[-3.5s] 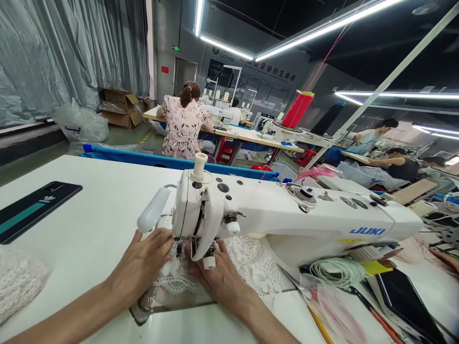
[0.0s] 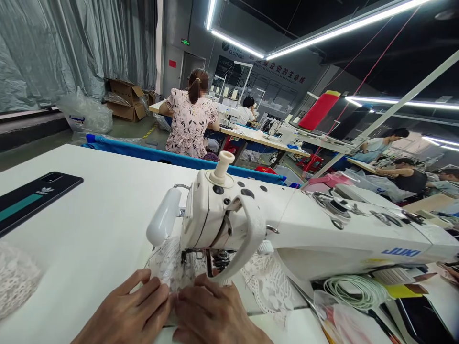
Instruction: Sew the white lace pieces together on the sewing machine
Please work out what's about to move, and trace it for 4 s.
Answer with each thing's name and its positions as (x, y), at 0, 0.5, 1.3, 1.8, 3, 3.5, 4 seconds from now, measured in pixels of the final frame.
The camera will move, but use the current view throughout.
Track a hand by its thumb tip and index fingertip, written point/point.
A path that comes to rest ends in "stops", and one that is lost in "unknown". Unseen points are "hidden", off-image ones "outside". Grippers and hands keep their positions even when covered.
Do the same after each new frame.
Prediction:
white lace piece with sheer mesh: (174, 270) (177, 247) (173, 257) (172, 255) outside outside (129, 327)
left hand: (161, 305)/(177, 300) (168, 280)/(178, 283) (155, 293)/(168, 282) (156, 288)/(166, 282) unknown
right hand: (173, 337)/(176, 306) (177, 307)/(186, 262) (180, 336)/(187, 277) (180, 322)/(188, 271) outside outside (178, 328)/(168, 325)

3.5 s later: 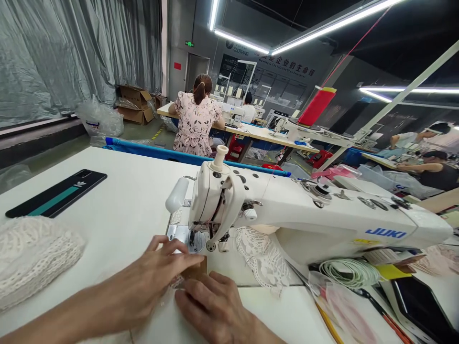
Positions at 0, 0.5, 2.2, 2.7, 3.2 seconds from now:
white lace piece with sheer mesh: (161, 304) (153, 282) (161, 265) (168, 254) (171, 244)
left hand: (175, 269)/(202, 258) (161, 249)/(173, 249) unknown
right hand: (189, 307)/(179, 298) (189, 282)/(182, 284) (189, 267)/(185, 266) (181, 276)/(188, 261) (183, 281)/(190, 252)

